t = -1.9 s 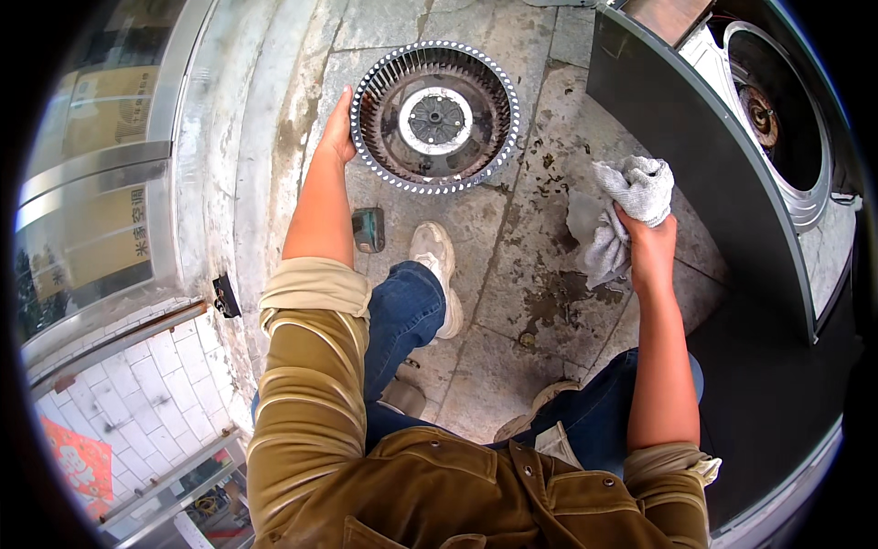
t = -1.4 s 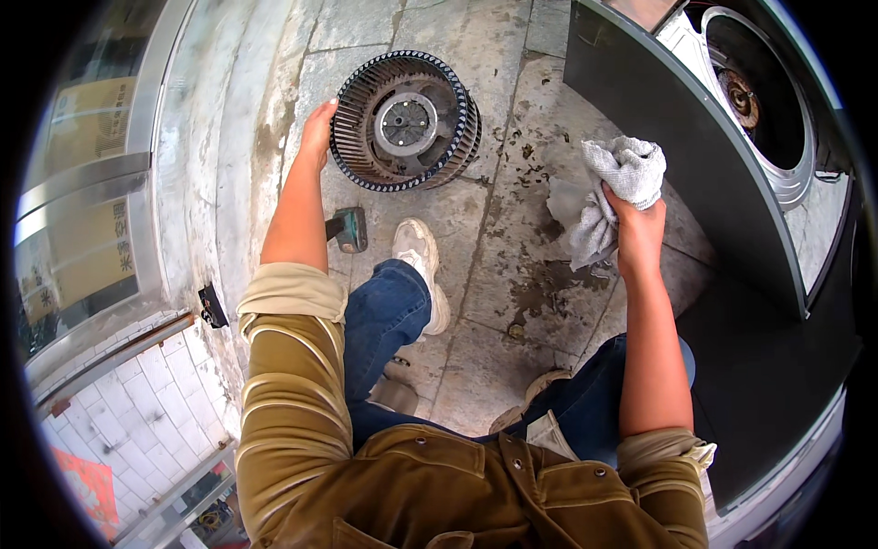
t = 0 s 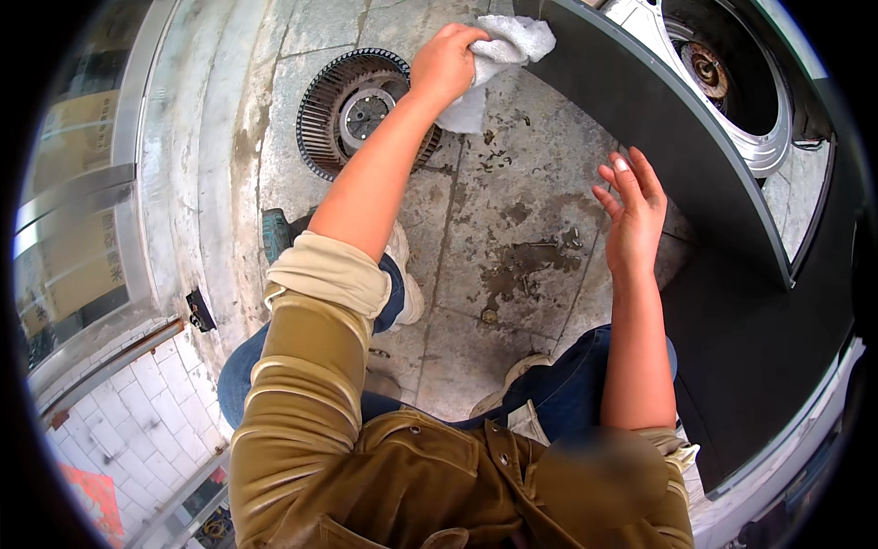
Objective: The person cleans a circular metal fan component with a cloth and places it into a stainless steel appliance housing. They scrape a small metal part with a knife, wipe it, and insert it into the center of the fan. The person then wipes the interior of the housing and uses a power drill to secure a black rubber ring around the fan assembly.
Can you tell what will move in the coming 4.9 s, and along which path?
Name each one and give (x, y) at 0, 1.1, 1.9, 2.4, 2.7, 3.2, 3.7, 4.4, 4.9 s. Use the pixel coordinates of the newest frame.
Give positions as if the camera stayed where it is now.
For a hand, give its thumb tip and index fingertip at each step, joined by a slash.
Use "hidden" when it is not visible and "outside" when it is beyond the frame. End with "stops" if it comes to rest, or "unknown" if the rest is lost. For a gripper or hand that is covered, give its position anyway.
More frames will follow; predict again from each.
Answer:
round metal fan wheel: (359, 115) (359, 115) (359, 115) (359, 115) (359, 115) (359, 115) (372, 123) outside outside
light grey cloth: (497, 58) (472, 127) (464, 209) (465, 162) (423, 19) outside stops
left hand: (472, 49)/(488, 40) (462, 158)/(468, 132) (458, 210)/(453, 195) (466, 161)/(468, 147) (422, 22)/outside (294, 139)/(286, 129) (379, 125)/(367, 143) outside outside
right hand: (619, 159)/(630, 150) (633, 166)/(634, 152) (639, 164)/(637, 151) (644, 173)/(643, 158) (616, 158)/(620, 141) (639, 163)/(644, 154) (672, 293)/(683, 285) (648, 153)/(688, 123) unknown

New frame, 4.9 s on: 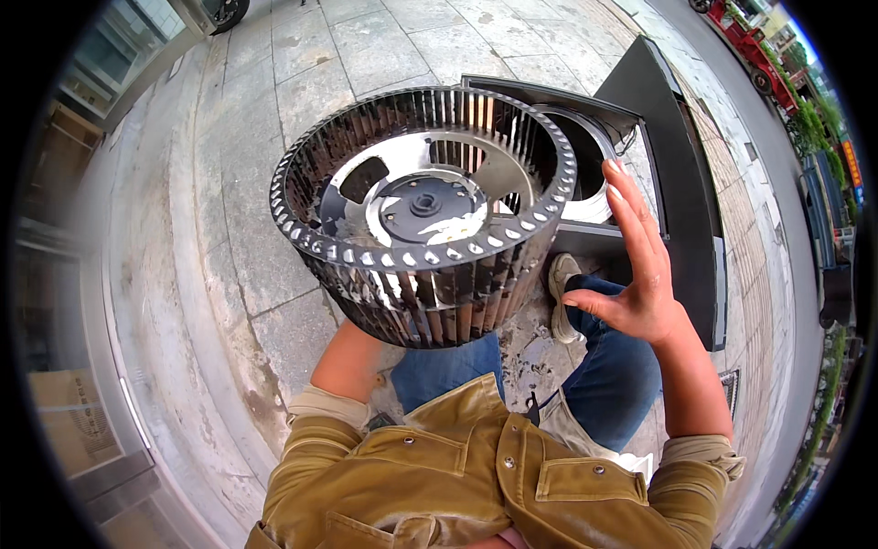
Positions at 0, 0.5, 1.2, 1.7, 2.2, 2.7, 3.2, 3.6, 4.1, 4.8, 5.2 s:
round metal fan wheel: (424, 213) (473, 207) (446, 211) (435, 221) (428, 211) (547, 156) (576, 146) (571, 154) (558, 160) (550, 167) (549, 167)
left hand: (387, 216)/(398, 220) (412, 209)/(420, 213) (425, 202)/(432, 204) (415, 224)/(420, 225) (423, 219)/(427, 219) (520, 168)/(524, 170) (582, 152)/(569, 133) (574, 161)/(574, 150) (560, 166)/(558, 157) (550, 172)/(550, 164) (548, 173)/(551, 165)
right hand: (566, 296)/(602, 185) (605, 262)/(591, 230) (581, 165)/(581, 159) (554, 174)/(547, 170) (555, 174)/(552, 161) (627, 225)/(629, 136) (626, 152)/(630, 133) (613, 150)/(611, 145) (606, 153)/(622, 143) (614, 159)/(620, 150) (612, 164)/(618, 155)

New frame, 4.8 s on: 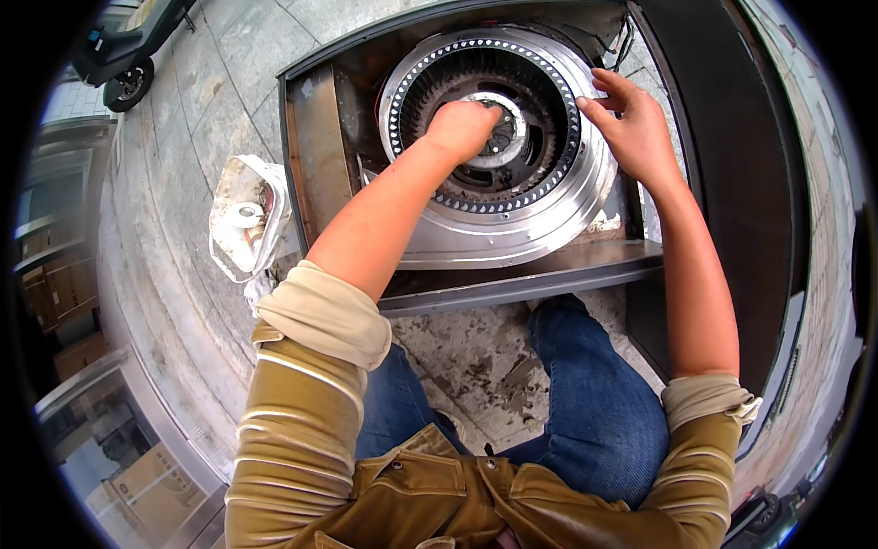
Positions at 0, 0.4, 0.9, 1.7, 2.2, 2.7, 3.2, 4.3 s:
round metal fan wheel: (486, 126) (484, 128) (487, 129) (486, 154) stops
left hand: (488, 135)/(486, 121) (484, 138)/(488, 120) (481, 140)/(495, 121) (303, 197)/(295, 161) (365, 287)/(351, 238) (372, 276)/(378, 235) (374, 278)/(375, 241) (395, 310)/(386, 261)
right hand: (580, 99)/(595, 71) (577, 110)/(592, 82) (542, 164)/(541, 122) (556, 197)/(553, 164) (607, 240)/(608, 184) (578, 461)/(588, 452) (548, 439)/(556, 431) (510, 204)/(541, 199)

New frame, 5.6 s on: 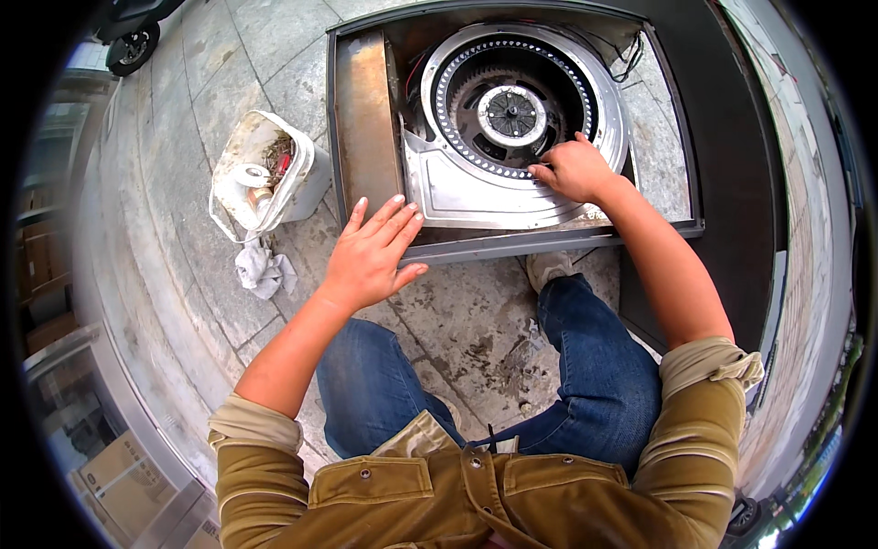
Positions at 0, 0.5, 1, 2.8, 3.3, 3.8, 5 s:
small round metal cap nut: (528, 404) (528, 404) (528, 404) (528, 404) (528, 404) (528, 404) (685, 301)
left hand: (422, 267)/(418, 218) (425, 269)/(417, 221) (431, 258)/(422, 212) (389, 231)/(401, 197) (400, 238)/(410, 205) (390, 241)/(399, 201) (280, 284)/(271, 276)
right hand: (533, 171)/(556, 174) (533, 172)/(553, 170) (570, 132)/(581, 100) (482, 463)/(483, 461) (531, 453)/(538, 447) (529, 424)/(539, 410) (683, 315)/(684, 311)

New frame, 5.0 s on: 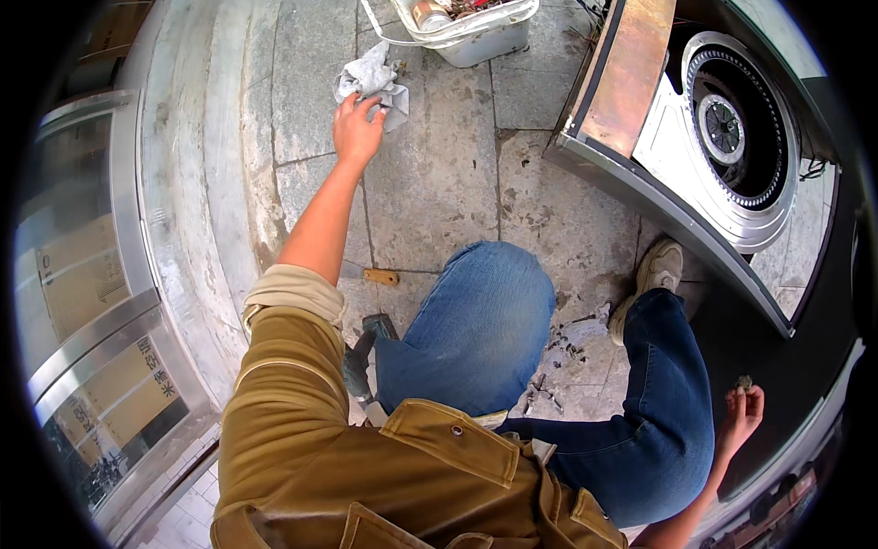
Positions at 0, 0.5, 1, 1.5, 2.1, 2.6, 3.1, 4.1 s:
light grey cloth: (372, 85) (368, 103) (361, 119) stops
small round metal cap nut: (745, 383) (549, 248) (463, 189) (518, 203) (530, 207) (518, 202) (518, 207) (487, 219)
wooden-handled scraper knife: (370, 274) (370, 274) (370, 274) (360, 215) (491, 244) (488, 231) (495, 235) (468, 197)
left hand: (390, 112)/(383, 99) (359, 119)/(353, 108) (343, 217)/(339, 220) (387, 223)/(372, 221) (490, 257)/(495, 238) (489, 253)/(493, 235) (498, 250)/(498, 235) (483, 225)/(463, 209)
right hand: (734, 392)/(736, 389) (561, 252)/(575, 245) (473, 175)/(456, 183) (528, 192)/(515, 193) (538, 200)/(525, 195) (531, 200)/(519, 191) (524, 212)/(517, 203) (522, 228)/(523, 219)

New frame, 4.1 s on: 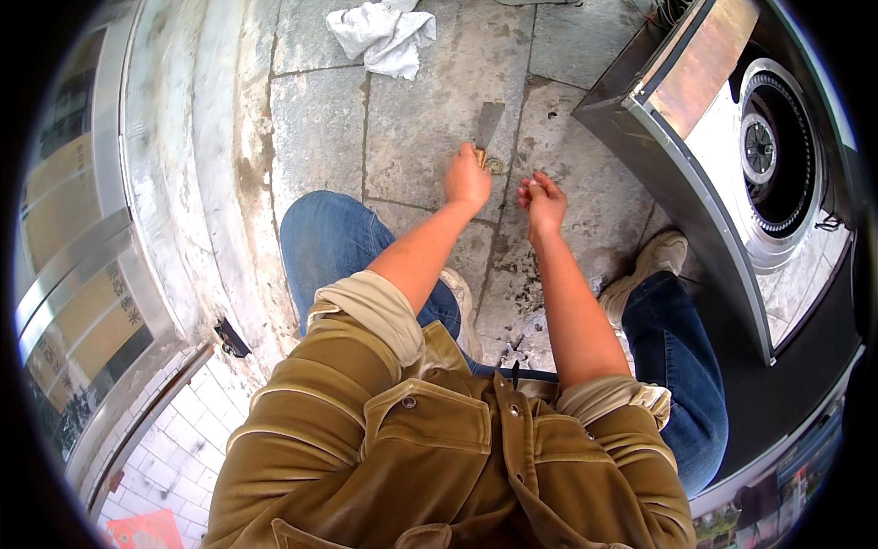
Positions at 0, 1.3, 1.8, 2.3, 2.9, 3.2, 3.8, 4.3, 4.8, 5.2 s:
small round metal cap nut: (494, 165) (540, 149) (542, 160) (542, 159) (546, 157) (547, 161) (551, 159) (549, 157) (545, 151) (538, 145)
wooden-handled scraper knife: (484, 137) (523, 165) (519, 158) (528, 164) (515, 145) (517, 152) (523, 157) (524, 155) (523, 156) (516, 154)
left hand: (489, 170)/(470, 150) (478, 194)/(494, 167) (483, 200)/(501, 177) (499, 204)/(512, 180) (486, 191)/(499, 167) (483, 196)/(500, 174) (487, 200)/(505, 177) (488, 198)/(506, 177) (488, 192)/(502, 166) (489, 195)/(501, 168)
right hand: (530, 181)/(532, 173) (559, 134)/(531, 139) (557, 140)/(537, 152) (562, 147)/(539, 153) (566, 144)/(540, 143) (563, 144)/(539, 153) (565, 144)/(544, 147) (564, 142)/(545, 147) (563, 139)/(541, 139) (556, 140)/(535, 130)

